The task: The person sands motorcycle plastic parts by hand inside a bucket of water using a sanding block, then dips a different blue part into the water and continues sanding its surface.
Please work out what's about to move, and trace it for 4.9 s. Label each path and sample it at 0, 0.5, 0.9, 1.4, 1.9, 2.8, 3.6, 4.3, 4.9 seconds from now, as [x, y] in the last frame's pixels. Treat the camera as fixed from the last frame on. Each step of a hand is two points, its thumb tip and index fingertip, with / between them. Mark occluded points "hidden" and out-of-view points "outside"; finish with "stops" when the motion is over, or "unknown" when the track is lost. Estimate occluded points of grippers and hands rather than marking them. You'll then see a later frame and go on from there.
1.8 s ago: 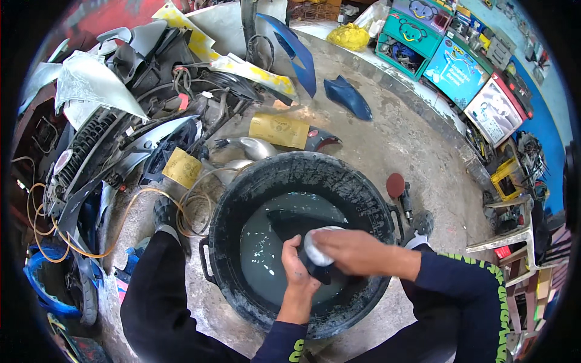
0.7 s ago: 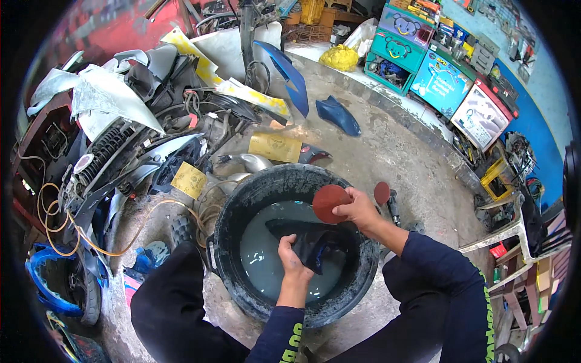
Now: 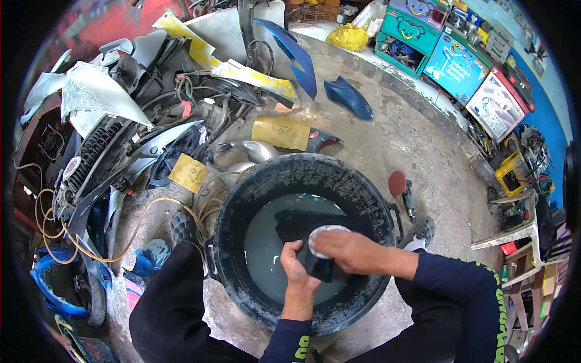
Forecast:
dark blue-black plastic fairing: [307, 231] [311, 232] [315, 232] [311, 230] [313, 229] [315, 230] [314, 228] [314, 228] [320, 229]
round red and white sanding disc: [327, 241] [332, 232] [335, 229] [334, 227] [336, 230] [343, 228] [341, 233] [343, 221] [350, 216]
left hand: [295, 241]/[313, 232] [304, 242]/[324, 234] [302, 242]/[320, 232] [297, 241]/[313, 230] [304, 241]/[319, 232] [299, 240]/[314, 227] [300, 238]/[314, 227] [302, 236]/[318, 225] [307, 239]/[325, 226]
right hand: [334, 253]/[315, 244] [341, 244]/[323, 234] [340, 243]/[326, 232] [339, 238]/[326, 229] [340, 244]/[325, 234] [340, 245]/[330, 234] [336, 251]/[329, 235] [340, 241]/[330, 222] [341, 231]/[336, 218]

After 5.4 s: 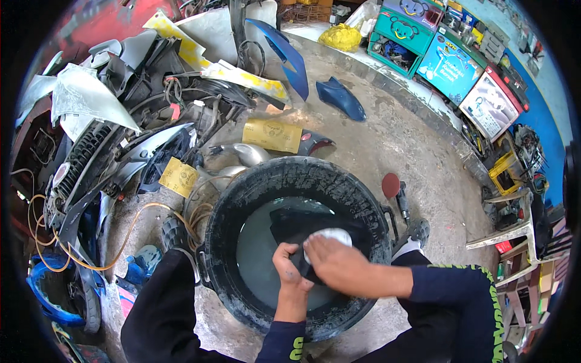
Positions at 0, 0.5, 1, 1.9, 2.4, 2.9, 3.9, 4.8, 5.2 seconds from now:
round red and white sanding disc: [329, 242] [324, 252] [334, 242] [343, 228] [344, 229] [347, 223] [342, 216] [343, 227] [330, 241]
left hand: [291, 245]/[306, 237] [292, 232]/[299, 234] [295, 225]/[309, 220] [298, 224]/[308, 221] [302, 229]/[312, 227] [305, 231]/[317, 227] [302, 235]/[318, 224] [302, 230]/[315, 224] [294, 227]/[305, 223]
right hand: [320, 264]/[312, 242] [315, 277]/[307, 251] [326, 266]/[318, 240] [328, 251]/[322, 225] [331, 256]/[324, 231] [329, 249]/[324, 225] [335, 240]/[322, 224] [333, 250]/[325, 228] [321, 264]/[315, 245]

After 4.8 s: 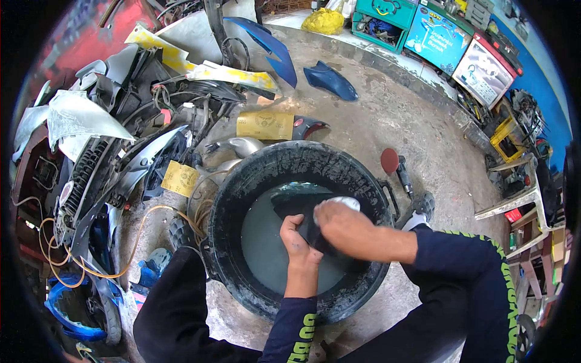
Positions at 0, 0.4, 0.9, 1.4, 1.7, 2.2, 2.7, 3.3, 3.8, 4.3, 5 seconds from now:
round red and white sanding disc: [338, 207] [325, 222] [331, 223] [330, 213] [332, 205] [334, 206] [335, 212] [331, 210] [332, 207] [331, 203] [318, 199]
right hand: [331, 231]/[320, 210] [319, 246]/[310, 227] [325, 252]/[314, 228] [324, 243]/[312, 218] [325, 232]/[313, 207] [325, 235]/[315, 211] [328, 239]/[317, 213] [326, 239]/[312, 215] [326, 239]/[313, 213] [322, 233]/[313, 210] [335, 210]/[326, 205]

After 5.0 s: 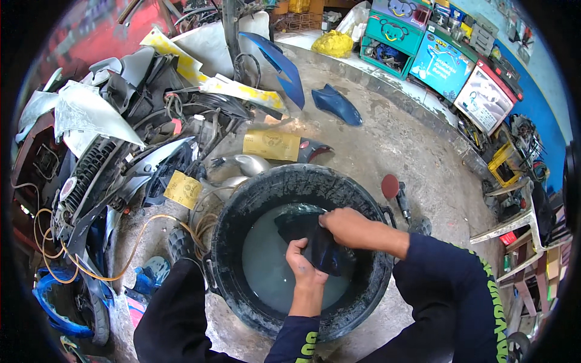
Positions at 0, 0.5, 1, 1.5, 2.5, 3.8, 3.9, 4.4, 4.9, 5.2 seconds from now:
dark blue-black plastic fairing: [318, 237] [317, 235] [311, 236] [313, 235] [317, 237] [316, 238] [316, 238] [306, 231] stops
round red and white sanding disc: [322, 221] [322, 217] [341, 216] [342, 211] [322, 220] [322, 219] [325, 219] [329, 229] [326, 226] [327, 225]
left hand: [303, 237]/[317, 227] [304, 239]/[319, 226] [303, 242]/[316, 228] [301, 243]/[316, 229] [303, 241]/[316, 227] [302, 245]/[317, 229] [303, 245]/[319, 228] [291, 237]/[313, 228] [279, 235]/[310, 224] [281, 233]/[313, 222]
right hand: [338, 232]/[329, 227] [335, 224]/[327, 221] [330, 237]/[329, 236] [333, 229]/[329, 225] [335, 228]/[323, 224] [341, 223]/[324, 219] [340, 227]/[326, 225] [327, 252]/[313, 242] stops

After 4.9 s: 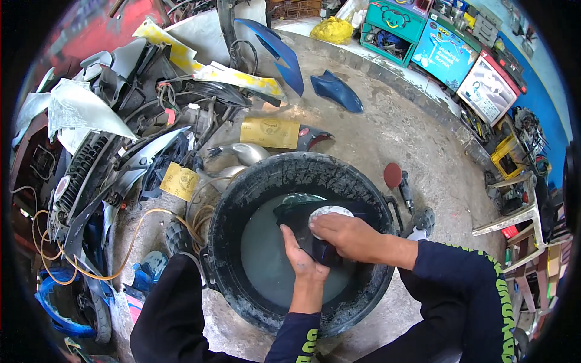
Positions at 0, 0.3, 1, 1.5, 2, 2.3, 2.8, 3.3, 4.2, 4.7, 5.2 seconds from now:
dark blue-black plastic fairing: [306, 221] [304, 222] [308, 226] [306, 225] [304, 221] [303, 219] [314, 229] [317, 230] [319, 197] [313, 191] [295, 196]
round red and white sanding disc: [330, 218] [331, 216] [330, 210] [328, 213] [324, 220] [325, 220] [332, 206] [336, 206] [337, 208] [338, 209] [331, 217]
left hand: [280, 227]/[313, 215] [282, 225]/[315, 213] [279, 221]/[314, 208] [280, 220]/[314, 210] [282, 219]/[314, 211] [279, 220]/[315, 213] [287, 219]/[312, 208] [304, 237]/[315, 220] [347, 238]/[345, 233] [339, 236]/[341, 229] [319, 234]/[328, 219]
right hand: [330, 245]/[315, 230] [331, 246]/[314, 233] [332, 230]/[315, 219] [327, 234]/[313, 223] [330, 239]/[316, 233] [329, 241]/[316, 235] [331, 226]/[323, 221] [352, 213]/[335, 207] unknown

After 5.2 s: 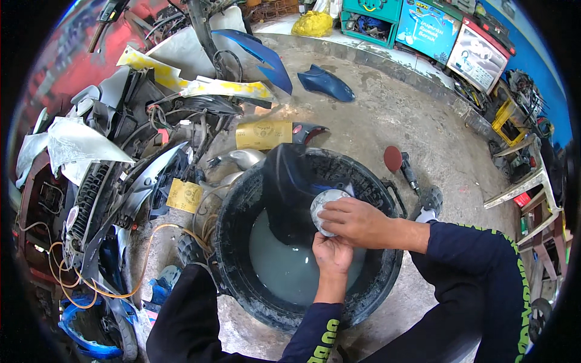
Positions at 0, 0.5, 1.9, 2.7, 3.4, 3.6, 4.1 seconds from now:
dark blue-black plastic fairing: [293, 193] [288, 196] [313, 224] [304, 215] [318, 213] [319, 212] [314, 225]
round red and white sanding disc: [330, 210] [338, 199] hidden [330, 237] [319, 248] [319, 233] [315, 249]
left hand: [322, 229]/[329, 211] [322, 212]/[336, 199] [339, 252]/[337, 251] [341, 244]/[335, 241] [298, 229]/[315, 224] [296, 229]/[310, 222] [288, 231]/[305, 225]
right hand: [338, 236]/[328, 227] [347, 221]/[335, 210] [352, 260]/[346, 258] [343, 235]/[325, 231] [335, 257]/[311, 247] [330, 249]/[310, 238] [332, 266]/[306, 250]

